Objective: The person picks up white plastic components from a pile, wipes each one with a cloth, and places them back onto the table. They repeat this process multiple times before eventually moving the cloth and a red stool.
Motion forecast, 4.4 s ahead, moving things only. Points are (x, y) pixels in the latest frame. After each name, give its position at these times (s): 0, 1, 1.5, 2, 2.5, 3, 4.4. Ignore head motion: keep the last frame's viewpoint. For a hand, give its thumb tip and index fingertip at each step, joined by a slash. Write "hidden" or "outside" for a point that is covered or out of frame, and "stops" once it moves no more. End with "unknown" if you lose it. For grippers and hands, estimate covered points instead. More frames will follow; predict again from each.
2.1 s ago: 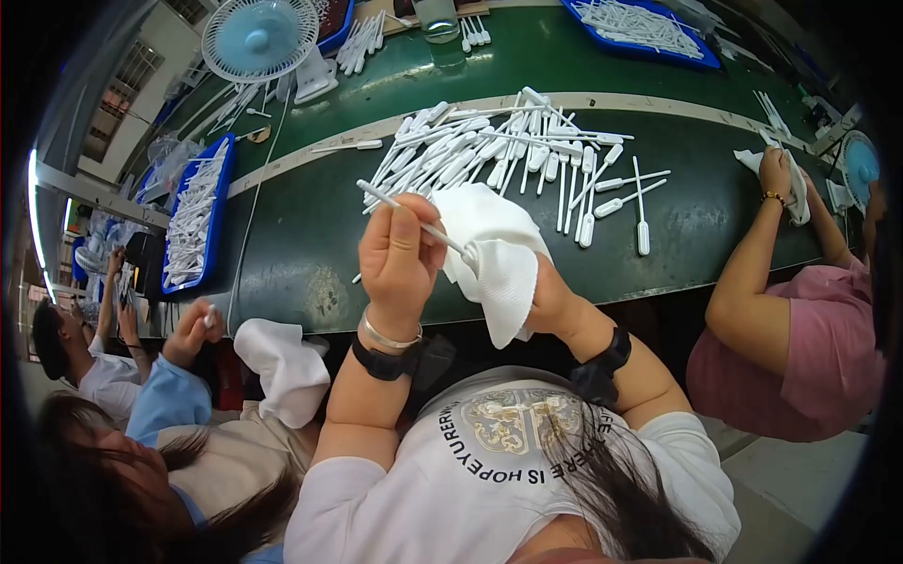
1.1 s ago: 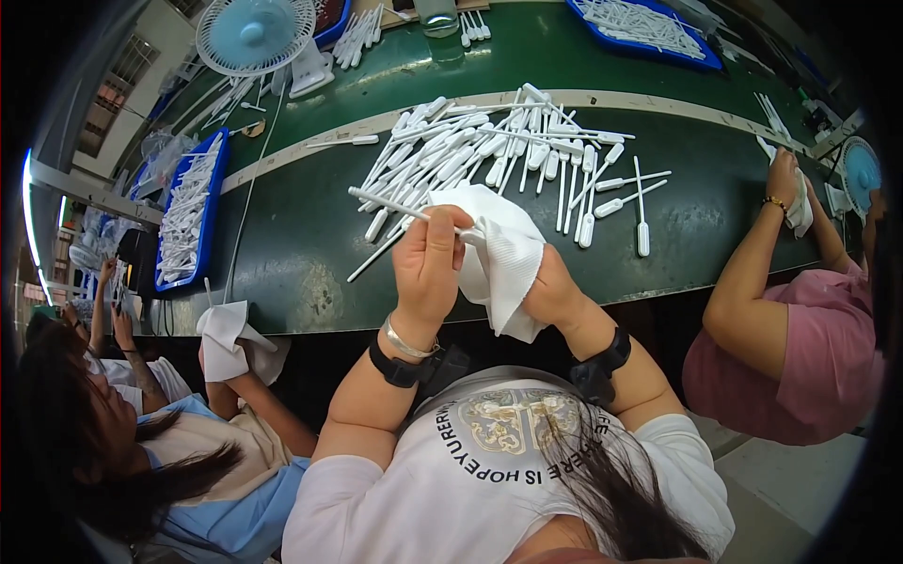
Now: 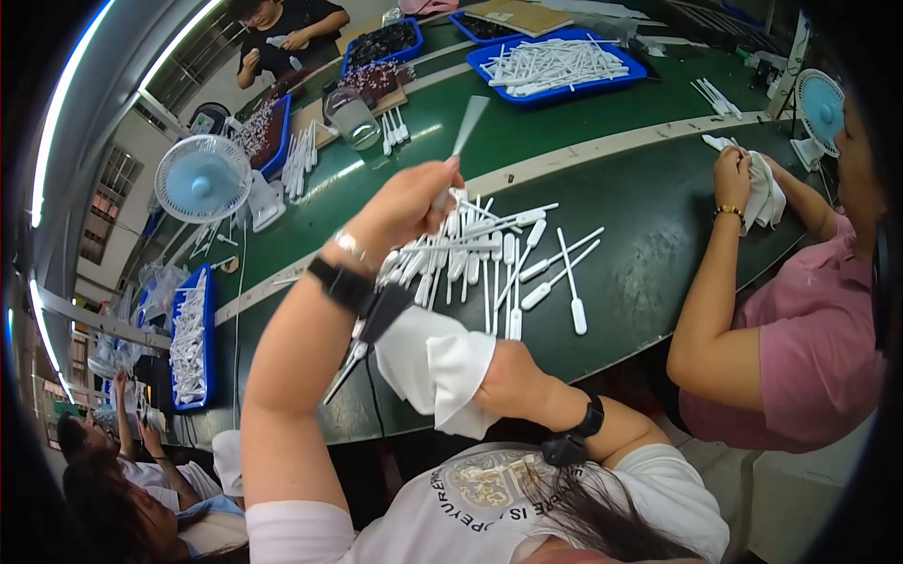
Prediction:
white wiping cloth: (435, 367) (434, 366) (446, 373) (441, 375) (450, 361) (457, 363) (436, 365)
white long-stemmed plastic component: hidden hidden hidden (402, 322) (398, 350) (389, 358) (453, 383)
left hand: (452, 161)/(457, 188) (472, 142)/(475, 143) (468, 264)/(458, 259) (403, 350)/(402, 344) (406, 392)/(416, 380) (413, 388)/(431, 387) (453, 406)/(449, 403)
right hand: (447, 387)/(435, 360) (451, 398)/(434, 371) (457, 392)/(443, 370) (450, 375)/(435, 354) (474, 349)/(460, 333) (477, 367)/(463, 348) (468, 373)/(459, 355)

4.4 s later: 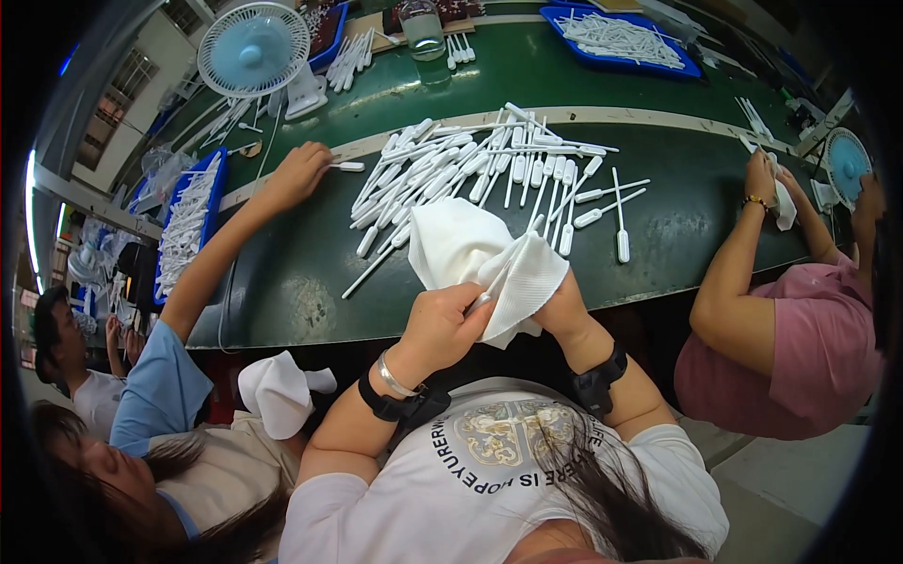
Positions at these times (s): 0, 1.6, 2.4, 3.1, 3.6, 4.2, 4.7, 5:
white wiping cloth: (483, 261) (492, 260) (486, 268) (486, 262) (485, 265) (508, 274) (500, 270) (499, 266)
white long-stemmed plastic component: (497, 283) (480, 48) stops
white long-stemmed plastic component: hidden hidden (427, 123) (487, 296) (486, 272) (475, 264) (505, 270) (507, 279)
left hand: (492, 308)/(486, 306) (473, 74)/(465, 83) (442, 103)/(444, 98) (490, 307)/(486, 295) (479, 318)/(481, 317) (470, 307)/(470, 308) (497, 311)/(499, 301) (497, 317)/(499, 301)
right hand: (516, 273)/(507, 255) (517, 293)/(508, 277) (520, 282)/(515, 264) (521, 264)/(511, 247) (513, 276)/(504, 249) (584, 259)/(557, 246) (555, 273)/(532, 254) (547, 275)/(525, 254)

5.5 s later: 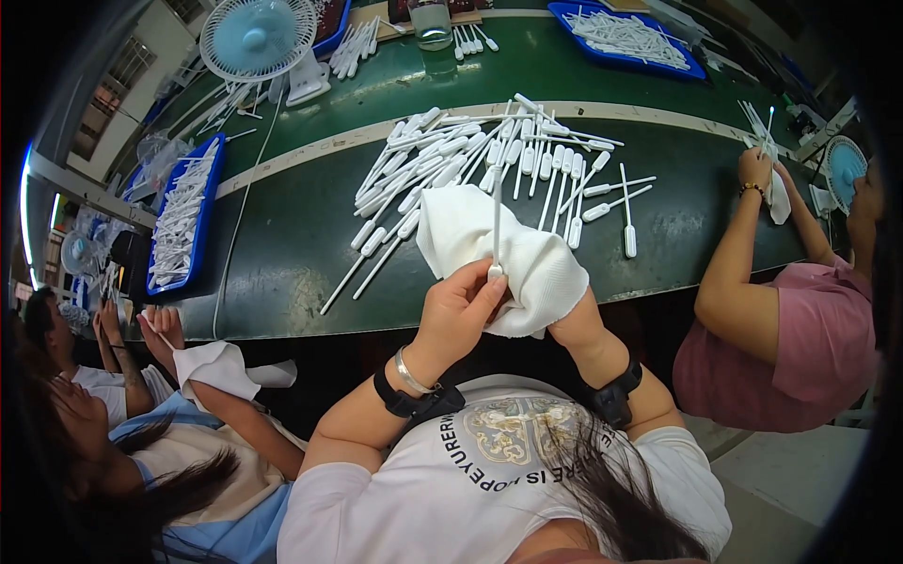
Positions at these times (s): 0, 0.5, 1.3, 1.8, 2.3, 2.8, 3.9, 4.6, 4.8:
white wiping cloth: (508, 255) (512, 256) (499, 265) (517, 256) (528, 259) (485, 248) (489, 255) (486, 249) (482, 252)
white long-stemmed plastic component: (497, 243) (501, 299) (485, 307) (476, 312) (498, 305) (517, 242) (440, 233) (443, 235) (449, 238)
left hand: (502, 285)/(504, 275) (503, 309)/(505, 293) (491, 306)/(495, 299) (478, 322)/(473, 313) (460, 324)/(468, 333) (493, 292)/(507, 306) (428, 219)/(440, 230) (427, 214)/(432, 229) (435, 219)/(438, 235)
right hand: (525, 286)/(522, 249) (537, 280)/(537, 247) (514, 300)/(503, 266) (559, 266)/(556, 239) (564, 269)/(551, 235) (502, 285)/(492, 255) (503, 262)/(486, 242) (507, 258)/(489, 231) (496, 272)/(478, 248)

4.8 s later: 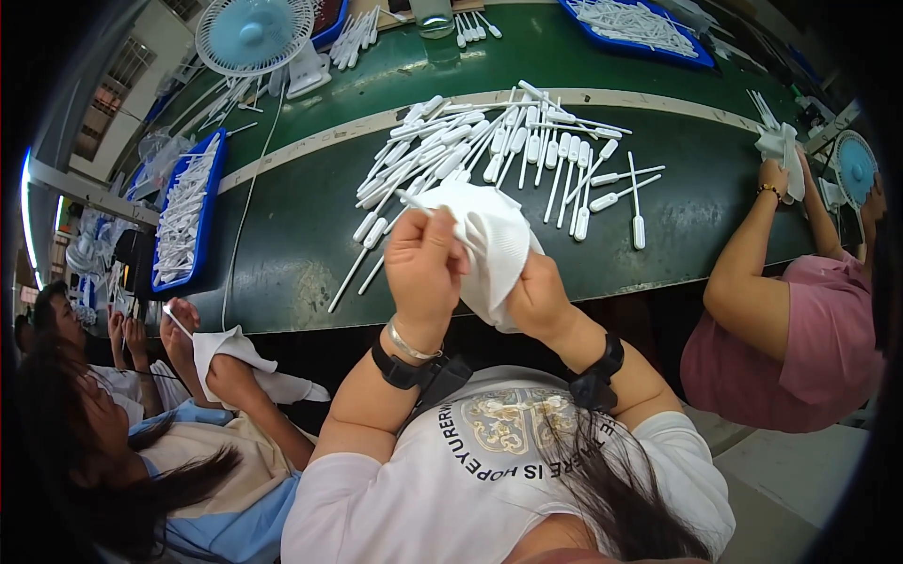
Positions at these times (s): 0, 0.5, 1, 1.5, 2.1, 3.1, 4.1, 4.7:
white wiping cloth: (487, 244) (486, 249) (491, 254) (500, 267) (497, 259) (500, 256) (494, 272) (529, 241)
white long-stemmed plastic component: (451, 230) (428, 232) (459, 243) (521, 223) (570, 50) hidden hidden hidden
left hand: (437, 211)/(441, 227) (422, 207)/(422, 229) (469, 233)/(466, 241) (517, 239)/(522, 213) (562, 69)/(557, 70) (589, 78)/(582, 79) (460, 192)/(445, 185) (491, 259)/(507, 258)
right hand: (502, 264)/(483, 240) (497, 273)/(487, 246) (511, 252)/(498, 234) (519, 245)/(499, 231) (535, 261)/(517, 233) (536, 283)/(512, 262) (533, 280)/(514, 257) (577, 196)/(560, 173)

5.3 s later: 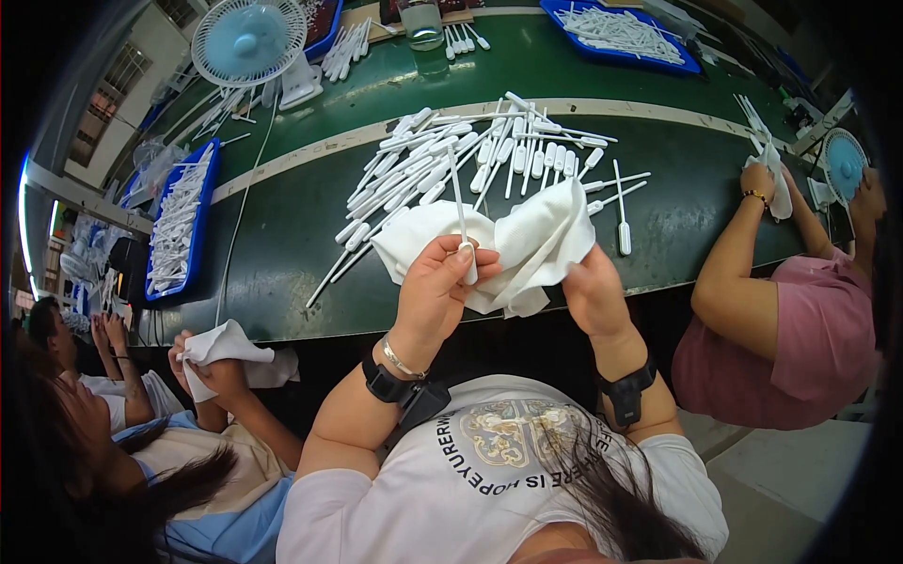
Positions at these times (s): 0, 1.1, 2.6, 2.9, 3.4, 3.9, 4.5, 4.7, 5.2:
white wiping cloth: (505, 251) (481, 234) (484, 257) (483, 258) (470, 259) (490, 255) (462, 249) (465, 243) (482, 259)
white long-stemmed plastic component: (463, 226) (555, 243) (520, 273) (522, 274) (511, 273) (476, 296) (490, 246) (501, 262) (441, 226)
left hand: (463, 250)/(471, 241) (520, 271)/(530, 252) (495, 310)/(495, 299) (501, 313)/(501, 300) (480, 306)/(480, 289) (456, 321)/(453, 307) (467, 284)/(483, 296) (485, 281)/(492, 296) (445, 226)/(459, 226)
right hand: (565, 257)/(557, 214) (516, 297)/(514, 251) (519, 314)/(510, 264) (511, 292)/(511, 245) (497, 280)/(487, 247) (540, 247)/(533, 224) (486, 286)/(471, 270) (500, 256)/(487, 242) (473, 274)/(468, 246)

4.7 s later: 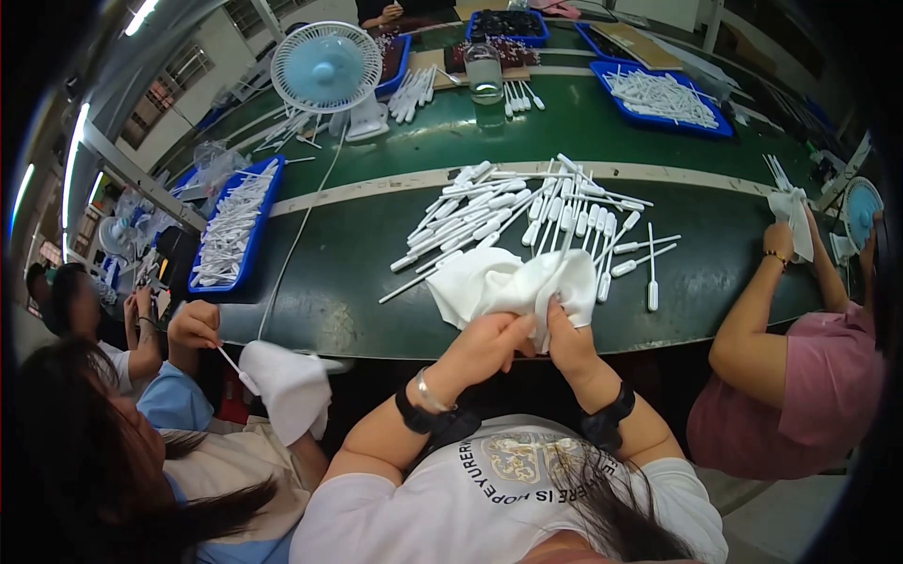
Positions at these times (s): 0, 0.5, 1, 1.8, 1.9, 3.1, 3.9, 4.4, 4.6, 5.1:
white wiping cloth: (511, 286) (525, 301) (523, 309) (535, 303) (535, 303) (499, 281) (504, 294) (542, 290) (532, 296) (527, 310)
white long-stemmed plastic component: (540, 306) (494, 268) (459, 269) (513, 267) (515, 265) (541, 290) (502, 346) (514, 329) (505, 306) (620, 104)
left hand: (526, 321)/(529, 336) (498, 268)/(509, 270) (440, 258)/(455, 261) (522, 282)/(526, 274) (526, 286)/(530, 278) (529, 314)/(529, 301) (508, 350)/(508, 343) (488, 347)/(495, 344) (483, 320)/(493, 323) (610, 115)/(606, 117)
right hand: (540, 300)/(529, 287) (515, 314)/(514, 289) (527, 302)/(526, 280) (538, 299)/(532, 275) (538, 298)/(532, 274) (532, 296)/(536, 261) (537, 302)/(534, 286) (594, 261)/(566, 258) (577, 268)/(548, 260) (550, 335)/(551, 287)

